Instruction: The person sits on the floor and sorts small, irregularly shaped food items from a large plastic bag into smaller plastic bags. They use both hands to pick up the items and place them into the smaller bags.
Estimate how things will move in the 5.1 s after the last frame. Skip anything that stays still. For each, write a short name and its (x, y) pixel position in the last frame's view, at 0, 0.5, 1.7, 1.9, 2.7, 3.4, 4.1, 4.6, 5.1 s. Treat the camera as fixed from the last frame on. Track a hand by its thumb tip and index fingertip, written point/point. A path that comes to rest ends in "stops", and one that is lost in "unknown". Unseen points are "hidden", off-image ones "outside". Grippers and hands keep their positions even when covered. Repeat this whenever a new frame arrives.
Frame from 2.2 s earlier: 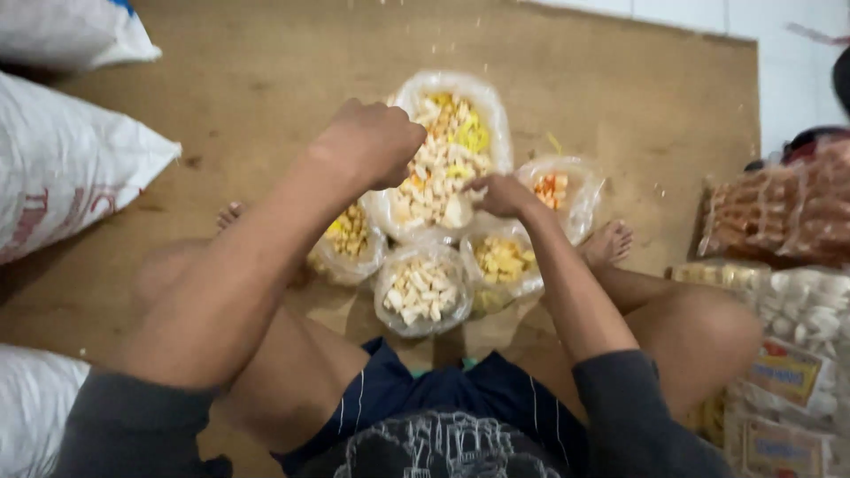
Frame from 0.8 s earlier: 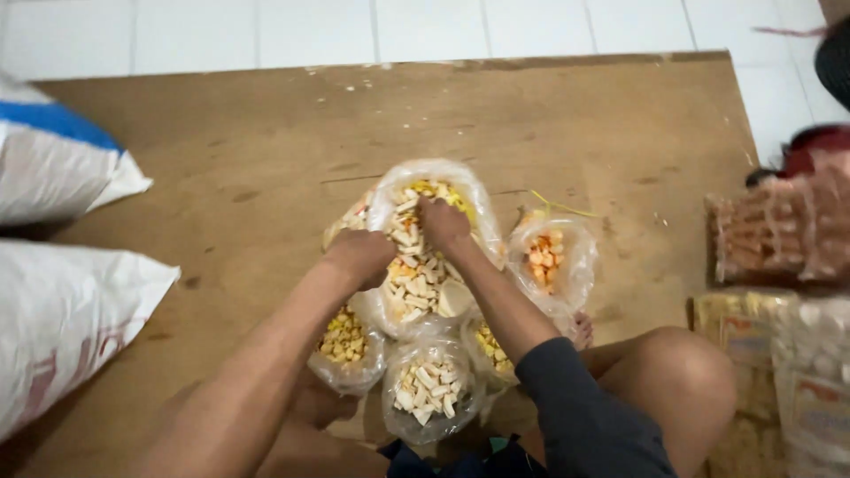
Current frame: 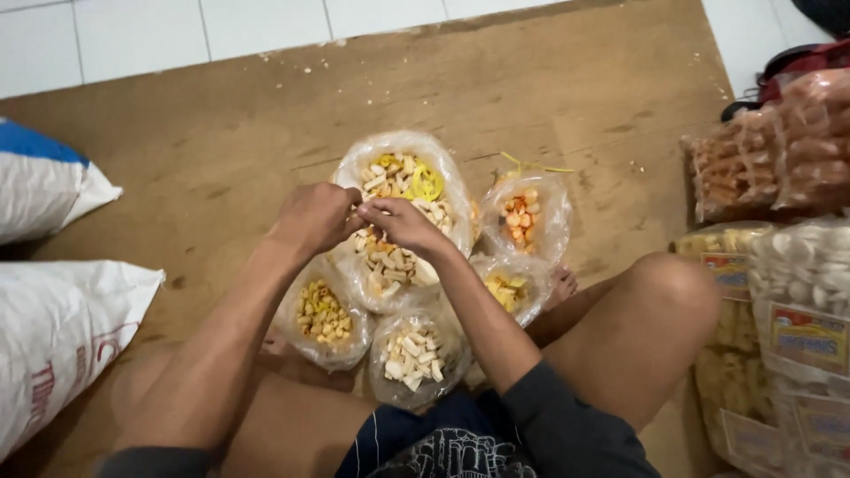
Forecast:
left hand: (360, 216)/(355, 208) (319, 323)/(325, 297) (320, 271)/(333, 267) (321, 276)/(333, 272) (329, 269)/(340, 262) (336, 271)/(346, 262) (342, 275)/(350, 265) (350, 269)/(355, 262) (379, 275)/(380, 266)
right hand: (365, 210)/(357, 216) (419, 202)/(417, 194) (391, 253)/(390, 245) (390, 251)/(391, 242) (387, 259)/(383, 256) (392, 255)/(400, 243) (396, 256)/(401, 247) (404, 258)/(402, 247) (417, 252)/(418, 253)

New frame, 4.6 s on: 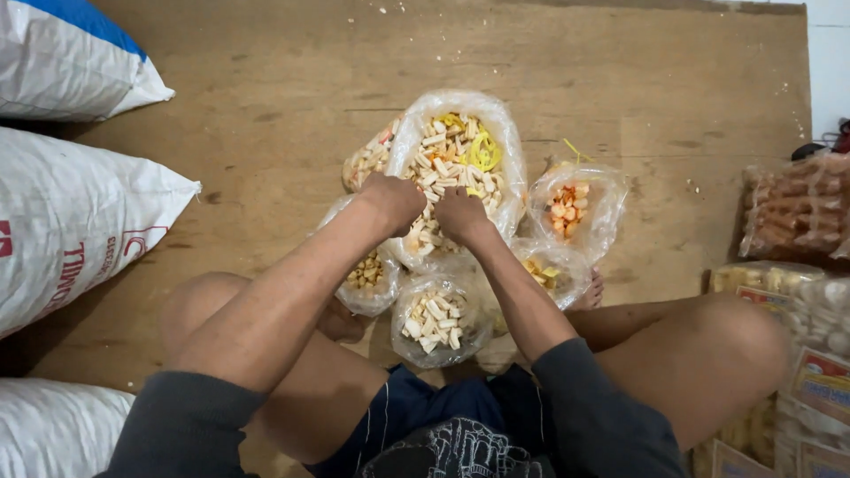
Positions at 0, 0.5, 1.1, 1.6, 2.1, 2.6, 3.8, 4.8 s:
large round white cracker: hidden hidden hidden (471, 229) (474, 180) (481, 184) stops
left hand: (398, 222)/(403, 216) (425, 234)/(427, 225) (415, 223)/(418, 216) (404, 219)/(411, 217) (399, 222)/(407, 219) (403, 222)/(413, 219) (442, 221)/(454, 217) (412, 209)/(417, 211)
right hand: (446, 224)/(446, 214) (473, 219)/(472, 220) (466, 220)/(457, 207) (485, 232)/(479, 217) (477, 191)/(480, 168) (439, 214)/(438, 209) (503, 240)/(498, 231) (424, 219)/(431, 216)

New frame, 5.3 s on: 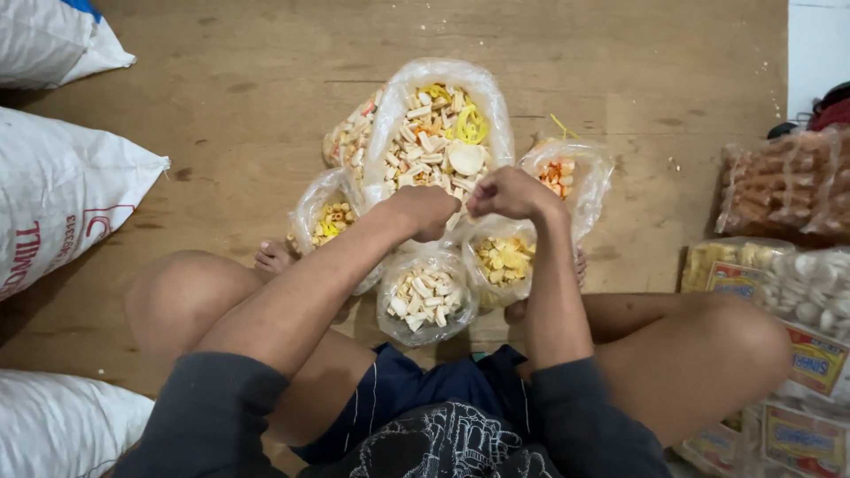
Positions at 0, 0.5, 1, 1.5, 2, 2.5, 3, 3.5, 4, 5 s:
left hand: (436, 228)/(450, 218) (397, 206)/(403, 209) (401, 203)/(406, 208) (400, 195)/(407, 202) (396, 203)/(401, 207) (435, 238)/(453, 223) (447, 205)/(449, 178) (418, 206)/(425, 185) (417, 201)/(417, 173) (405, 220)/(412, 201)
right hand: (470, 217)/(472, 213) (469, 193)/(465, 181) (443, 145)/(438, 130) (447, 156)/(443, 146) (442, 158)/(444, 155) (465, 231)/(472, 231) (446, 164)/(444, 143) (426, 134)/(422, 125) (426, 167)/(423, 148) (434, 195)/(432, 182)

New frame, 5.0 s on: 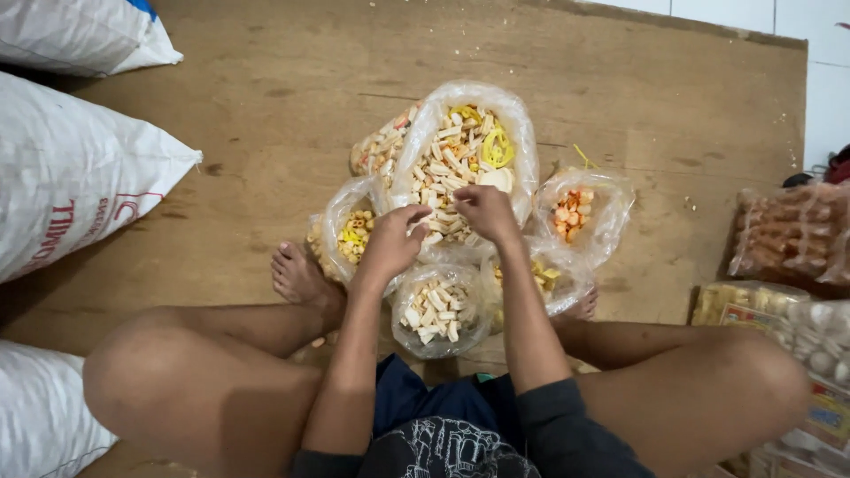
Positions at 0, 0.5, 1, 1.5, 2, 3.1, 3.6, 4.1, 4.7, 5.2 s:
left hand: (425, 229)/(433, 211) (451, 225)/(441, 193) (424, 221)/(417, 193) (429, 225)/(423, 195) (425, 228)/(427, 199) (421, 223)/(429, 201) stops
right hand: (452, 209)/(450, 196) (438, 220)/(429, 202) (478, 196)/(461, 178) (444, 235)/(435, 225) (465, 230)/(453, 221) (439, 216)/(430, 203) (442, 227)/(433, 217) (465, 235)/(458, 223) (461, 228)/(453, 224) (456, 230)/(450, 224)

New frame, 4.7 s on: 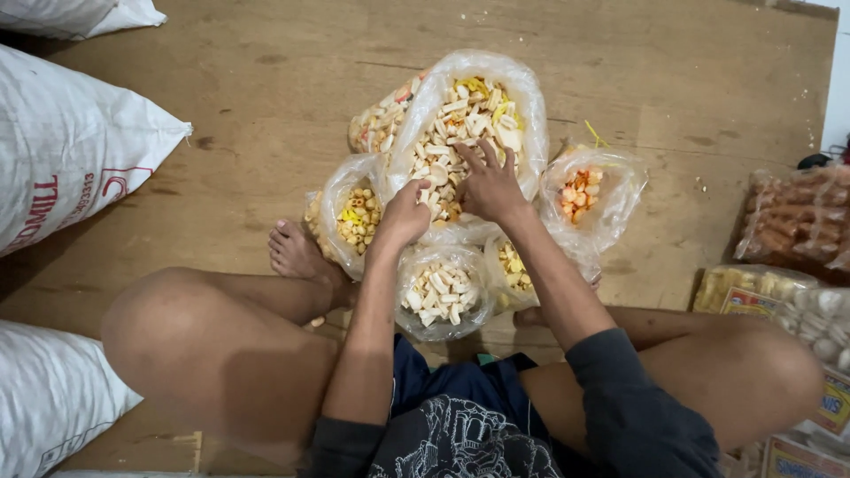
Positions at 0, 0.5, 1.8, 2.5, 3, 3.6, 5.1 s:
left hand: (422, 210)/(432, 187) (428, 212)/(436, 187) (428, 195)/(426, 176) (408, 228)/(398, 200) (429, 210)/(431, 181) (425, 211)/(428, 187) (416, 208)/(434, 191)
right hand: (466, 210)/(458, 206) (461, 212)/(455, 206) (432, 193)/(427, 169) (456, 194)/(458, 189) (450, 189)/(456, 188) (473, 201)/(468, 195) (450, 193)/(443, 173)

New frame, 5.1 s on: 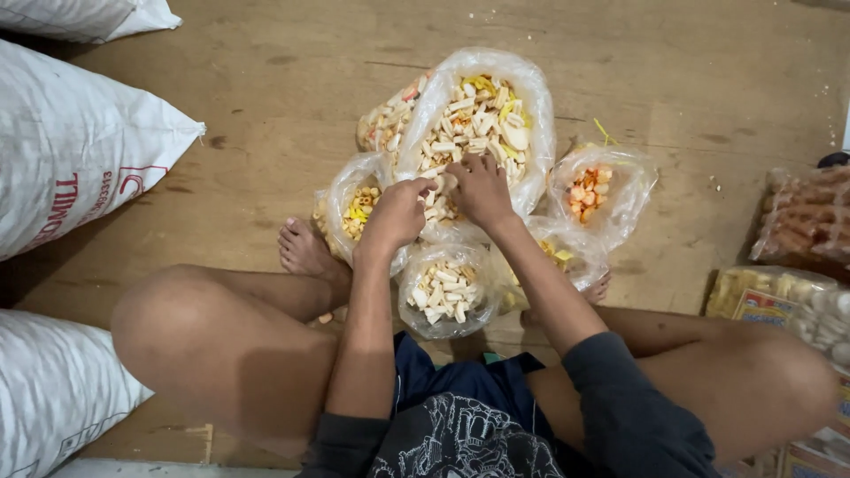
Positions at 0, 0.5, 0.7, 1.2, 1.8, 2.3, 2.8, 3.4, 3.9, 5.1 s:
large round white cracker: (515, 134) (515, 134) (515, 134) (515, 134) (515, 134) (515, 134) (515, 134) (515, 134) (515, 134) (445, 155)
left hand: (419, 207)/(438, 190) (422, 206)/(439, 190) (420, 204)/(440, 190) (418, 206)/(441, 192) (418, 205)/(438, 190) (417, 206)/(432, 193) (449, 204)/(453, 187) (421, 231)/(416, 230) (408, 222)/(403, 200) (451, 169)/(429, 142)
right hand: (455, 191)/(448, 172) (466, 194)/(461, 192) (455, 188)/(444, 166) (473, 200)/(466, 202) (453, 187)/(444, 175) (458, 195)/(451, 184) (446, 203)/(458, 182) (495, 192)/(488, 171) (492, 196)/(483, 181) (431, 211)/(430, 177)

